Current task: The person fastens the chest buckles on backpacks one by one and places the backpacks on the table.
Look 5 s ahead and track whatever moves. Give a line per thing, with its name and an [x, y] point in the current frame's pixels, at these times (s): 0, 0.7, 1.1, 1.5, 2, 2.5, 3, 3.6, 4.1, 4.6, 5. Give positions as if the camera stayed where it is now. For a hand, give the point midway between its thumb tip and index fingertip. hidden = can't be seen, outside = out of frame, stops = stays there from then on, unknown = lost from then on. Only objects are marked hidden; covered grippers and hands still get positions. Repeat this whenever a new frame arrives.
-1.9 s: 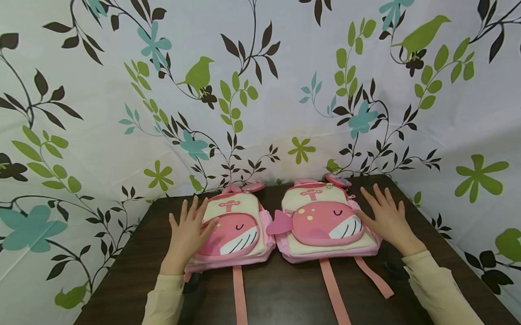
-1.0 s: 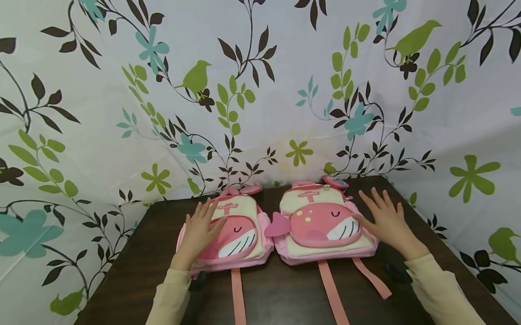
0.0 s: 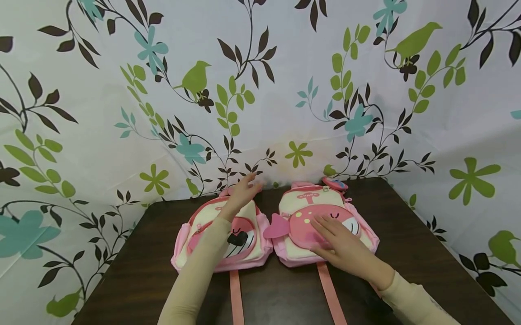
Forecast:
pink whale backpack: [322, 225] [322, 225] [322, 225] [322, 225] [323, 225] [323, 222] [324, 218] [315, 209] [312, 211] [311, 217] [319, 218]
left hand: [258, 178] [271, 189] [275, 194] [277, 200] [282, 213] [283, 209] [285, 196] [287, 173] [290, 158] [303, 164] [310, 170]
right hand: [312, 240] [300, 268] [300, 268] [301, 264] [300, 261] [303, 252] [312, 237] [324, 218] [330, 205] [333, 208] [341, 202]

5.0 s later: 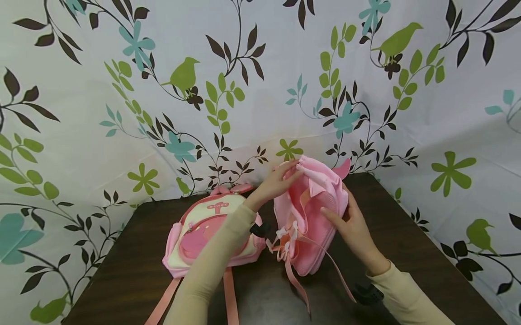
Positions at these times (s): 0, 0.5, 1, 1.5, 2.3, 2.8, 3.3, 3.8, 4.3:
pink whale backpack: [309, 213] [311, 213] [314, 215] [314, 217] [316, 227] [317, 229] [317, 223] [316, 220] [317, 219]
left hand: [300, 167] [301, 177] [311, 192] [315, 202] [323, 226] [323, 253] [316, 255] [314, 247] [308, 238]
right hand: [331, 197] [340, 192] [348, 192] [351, 199] [364, 222] [358, 226] [358, 224] [357, 220] [359, 215]

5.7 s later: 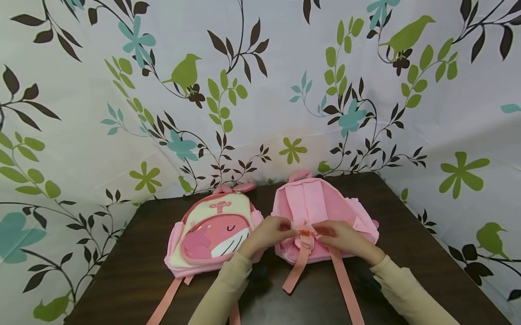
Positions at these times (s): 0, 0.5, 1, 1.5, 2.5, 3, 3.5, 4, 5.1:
left hand: [294, 237] [294, 228] [295, 215] [306, 208] [318, 218] stops
right hand: [315, 236] [316, 235] [325, 221] [331, 211] [328, 214] [325, 219] [324, 218] stops

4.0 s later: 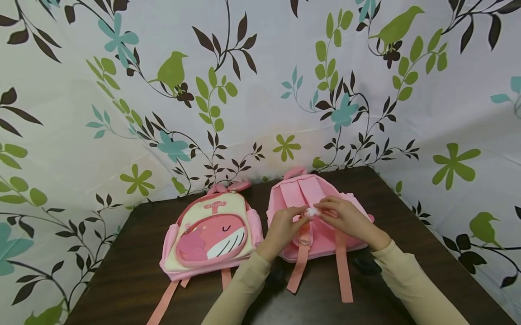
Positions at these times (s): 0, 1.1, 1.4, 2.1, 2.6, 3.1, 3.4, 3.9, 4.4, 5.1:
left hand: [311, 215] [312, 218] [313, 218] [313, 228] [314, 232] [289, 228] [272, 237] [253, 252] [248, 255] [247, 260]
right hand: [317, 215] [315, 218] [316, 219] [316, 226] [315, 230] [301, 212] [284, 196] [254, 197] [250, 212] [249, 220]

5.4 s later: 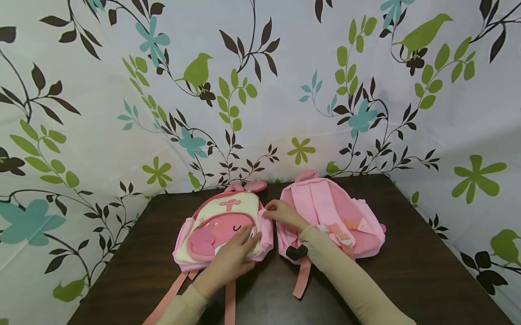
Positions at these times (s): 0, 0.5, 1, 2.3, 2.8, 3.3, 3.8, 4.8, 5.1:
pink whale backpack: [225, 227] [228, 221] [225, 222] [218, 226] [214, 231] [212, 232] [205, 231] [216, 228] [218, 233]
left hand: [255, 252] [246, 225] [212, 204] [171, 220] [162, 233] [160, 234] [146, 237] [165, 248] [167, 254]
right hand: [261, 214] [259, 191] [246, 185] [249, 207] [249, 213] [249, 216] [244, 224] [246, 222] [244, 227]

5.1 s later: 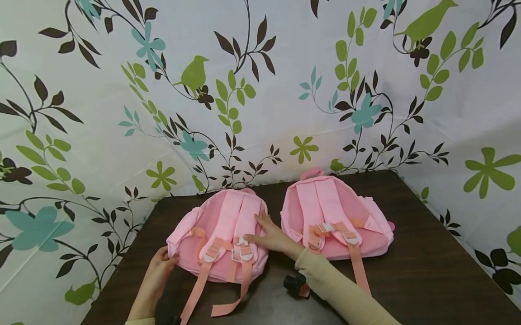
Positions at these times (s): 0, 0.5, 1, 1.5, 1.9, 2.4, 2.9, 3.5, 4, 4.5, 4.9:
pink whale backpack: [221, 235] [222, 236] [222, 235] [223, 229] [224, 223] [223, 224] [223, 223] [222, 224] [222, 224] [223, 226] [227, 234]
left hand: [172, 256] [170, 256] [204, 239] [220, 240] [222, 233] [221, 234] [223, 237] [232, 248] [233, 246] [226, 238] [226, 237]
right hand: [247, 229] [247, 231] [239, 252] [244, 241] [245, 231] [245, 232] [235, 231] [236, 235] [237, 235] [238, 240] [244, 250]

